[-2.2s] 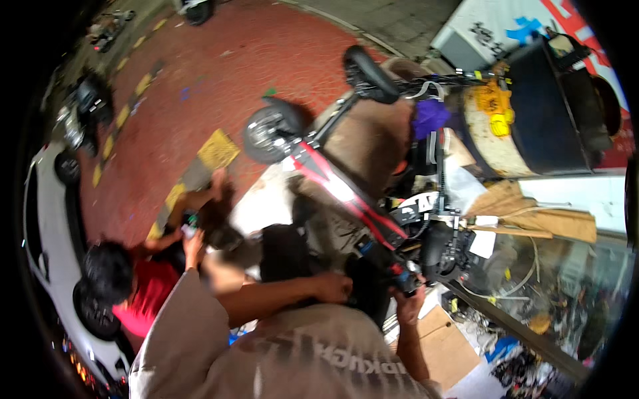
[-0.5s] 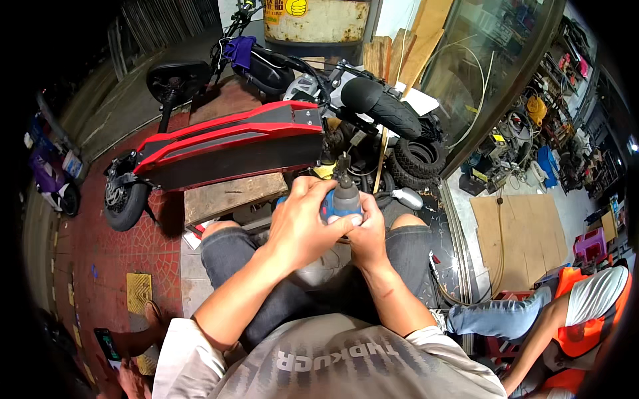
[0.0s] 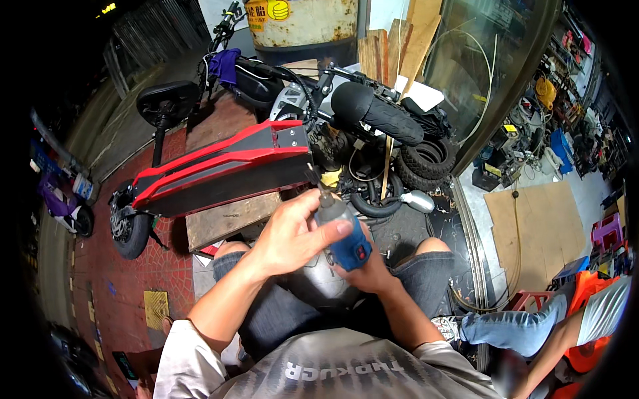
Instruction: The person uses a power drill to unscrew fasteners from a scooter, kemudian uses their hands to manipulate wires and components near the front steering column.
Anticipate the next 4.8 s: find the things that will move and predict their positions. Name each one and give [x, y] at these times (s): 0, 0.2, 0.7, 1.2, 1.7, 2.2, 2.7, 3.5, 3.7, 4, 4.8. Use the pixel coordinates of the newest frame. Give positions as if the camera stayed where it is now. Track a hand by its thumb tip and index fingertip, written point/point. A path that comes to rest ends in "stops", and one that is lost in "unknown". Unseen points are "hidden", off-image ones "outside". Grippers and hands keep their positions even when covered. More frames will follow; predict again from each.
blue cordless power drill: [342, 231] [349, 240] [331, 223] [328, 221] [323, 217] [323, 220] stops
black and red electric scooter with seat: [228, 170] [228, 170] [228, 170] [228, 170] [228, 170] [238, 164] [240, 166] [237, 166] [235, 167] stops
left hand: [345, 227]/[339, 215] [354, 231]/[351, 216] [332, 190]/[334, 200] [327, 182]/[330, 198] [317, 180]/[313, 183] [315, 144]/[284, 134] [312, 144]/[286, 135] [311, 133]/[291, 131] stops
right hand: [336, 260]/[340, 217] [316, 233]/[316, 210] [310, 220]/[317, 192] [304, 221]/[314, 198] [313, 220]/[332, 181] [308, 223]/[319, 204] [309, 221]/[319, 207] stops

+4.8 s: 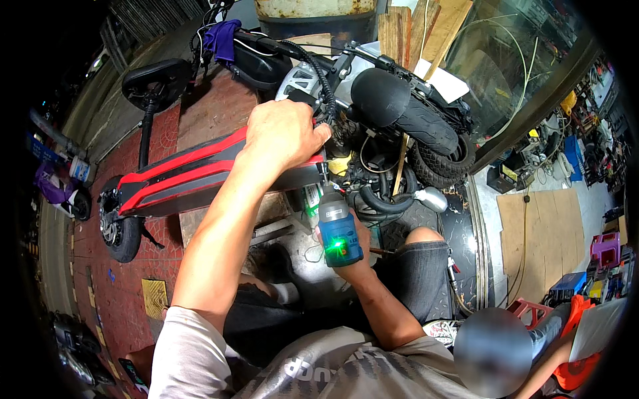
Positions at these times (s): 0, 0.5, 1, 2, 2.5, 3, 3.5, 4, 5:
blue cordless power drill: [338, 230] [330, 240] [505, 235] [460, 244] stops
black and red electric scooter with seat: [226, 174] [219, 174] [244, 177] [227, 168] [220, 167] [226, 167] [234, 166] stops
left hand: [325, 129]/[299, 128] [322, 124]/[299, 123] [321, 120]/[297, 121] [320, 125]/[291, 128] [324, 110]/[310, 107] [227, 127]/[211, 143] [214, 125]/[200, 141] [204, 125]/[196, 138] [198, 135]/[187, 157]
right hand: [317, 231]/[328, 217] [315, 247]/[336, 213] [485, 237]/[494, 233] [460, 253]/[472, 246] [485, 211]/[488, 207] [237, 230]/[239, 224] [233, 221]/[235, 218] [380, 236]/[379, 236] [445, 184]/[442, 184]

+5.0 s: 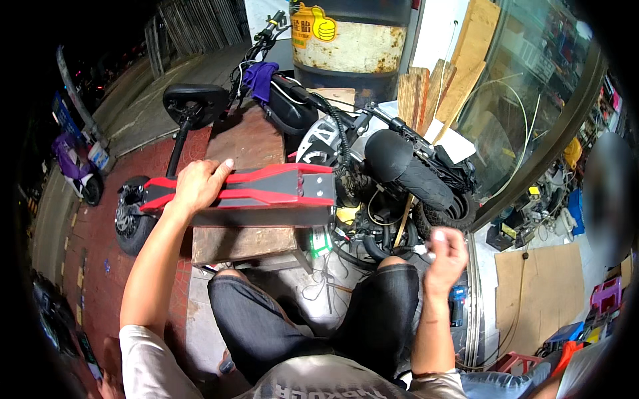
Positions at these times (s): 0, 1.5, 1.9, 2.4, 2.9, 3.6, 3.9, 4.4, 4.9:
black and red electric scooter with seat: [255, 193] [227, 222] [218, 223] [236, 231] [242, 233] [237, 217] [228, 218] [234, 220] [244, 225]
left hand: [230, 162]/[215, 178] [208, 216]/[204, 210] [212, 248]/[208, 237] [140, 201]/[144, 209] [141, 204]/[144, 216] [138, 195]/[137, 203] [140, 197]/[139, 202] [147, 198]/[147, 208] [146, 196]/[146, 203]
right hand: [437, 234]/[434, 234] [255, 221]/[267, 193] [304, 87]/[330, 53] [289, 94]/[303, 51] [315, 85]/[340, 57] [312, 88]/[344, 68] [313, 98]/[345, 74] [350, 96]/[375, 80] [340, 96]/[375, 86]

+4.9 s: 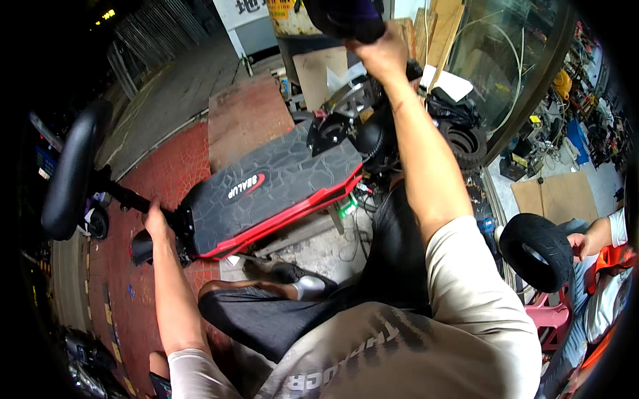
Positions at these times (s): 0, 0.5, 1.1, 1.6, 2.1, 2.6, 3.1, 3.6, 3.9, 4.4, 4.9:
black and red electric scooter with seat: [272, 192] [273, 187] [272, 172] [273, 164] [274, 161] [278, 157] [281, 157] [275, 170] [270, 184] stops
small metal screws: hidden hidden hidden hidden hidden hidden hidden [245, 120] [280, 170] [308, 188] [330, 179]
left hand: [157, 194]/[158, 202] [164, 214]/[163, 212] [240, 137]/[237, 136] [243, 135]/[238, 136] [248, 126]/[243, 126] [244, 129]/[240, 129] [243, 128]/[239, 129] [243, 115]/[235, 118] [276, 163]/[269, 163] [295, 180]/[296, 177] [305, 180]/[311, 178]
right hand: [346, 43]/[376, 31] [355, 41]/[383, 29] [357, 42]/[380, 30] [361, 44]/[375, 37] [365, 45]/[377, 35] [360, 47]/[380, 30] [363, 46]/[385, 32] [365, 59]/[393, 42] [294, 176]/[294, 157] [316, 186]/[312, 177] [337, 176]/[336, 171]

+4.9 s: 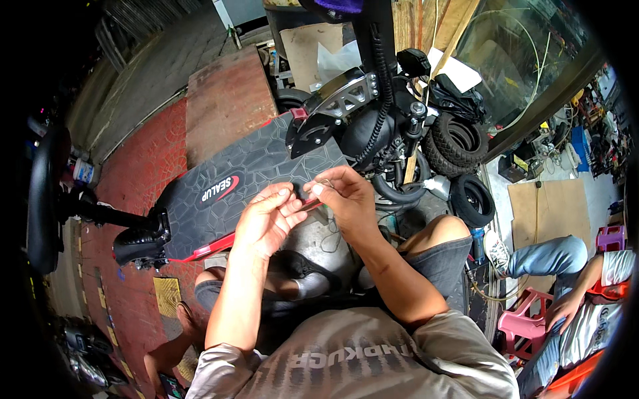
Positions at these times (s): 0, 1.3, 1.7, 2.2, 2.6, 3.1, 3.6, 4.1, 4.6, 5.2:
small metal screws: [310, 190] [340, 187] [357, 172] [367, 171] [357, 162] hidden hidden hidden hidden hidden
left hand: [282, 189]/[289, 187] [326, 194]/[327, 190] [340, 167]/[344, 161] [343, 167]/[343, 159] [339, 166]/[340, 159] [333, 166]/[332, 161] [348, 164]/[346, 160] [352, 165]/[348, 160] stops
right hand: [317, 188]/[317, 182] [347, 183]/[344, 184] [369, 173]/[367, 172] [375, 170]/[374, 169] [360, 161]/[362, 161] [344, 161]/[348, 158] [356, 155]/[354, 153] [358, 154]/[360, 152] [360, 134]/[357, 148] [361, 133]/[361, 146]

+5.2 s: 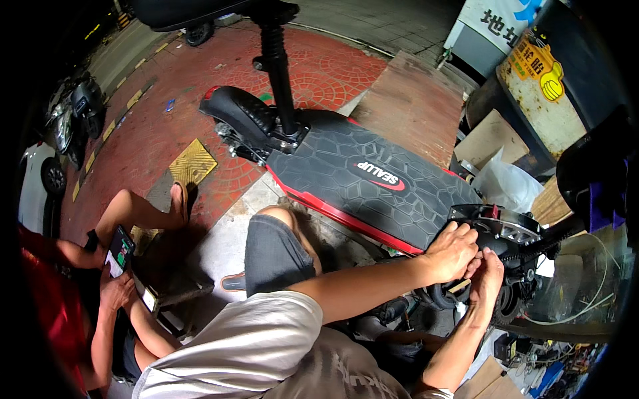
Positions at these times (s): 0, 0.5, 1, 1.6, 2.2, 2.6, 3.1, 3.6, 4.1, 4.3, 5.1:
left hand: [469, 262]/[468, 256] [466, 261]/[466, 254] [463, 260]/[462, 252] [457, 259]/[462, 251] [451, 261]/[461, 252] [456, 262]/[462, 253] [457, 261]/[461, 254] [461, 264]/[463, 255] [465, 264]/[467, 256] [466, 264]/[468, 257] [475, 262]/[475, 257]
right hand: [488, 247]/[479, 254] [481, 251]/[478, 254] [473, 253]/[469, 251] [472, 256]/[470, 254] [479, 256]/[471, 252] [477, 245]/[467, 249] [472, 248]/[468, 255] [478, 258]/[471, 252] [486, 245]/[481, 257] [484, 246]/[481, 257] [485, 265]/[489, 257]

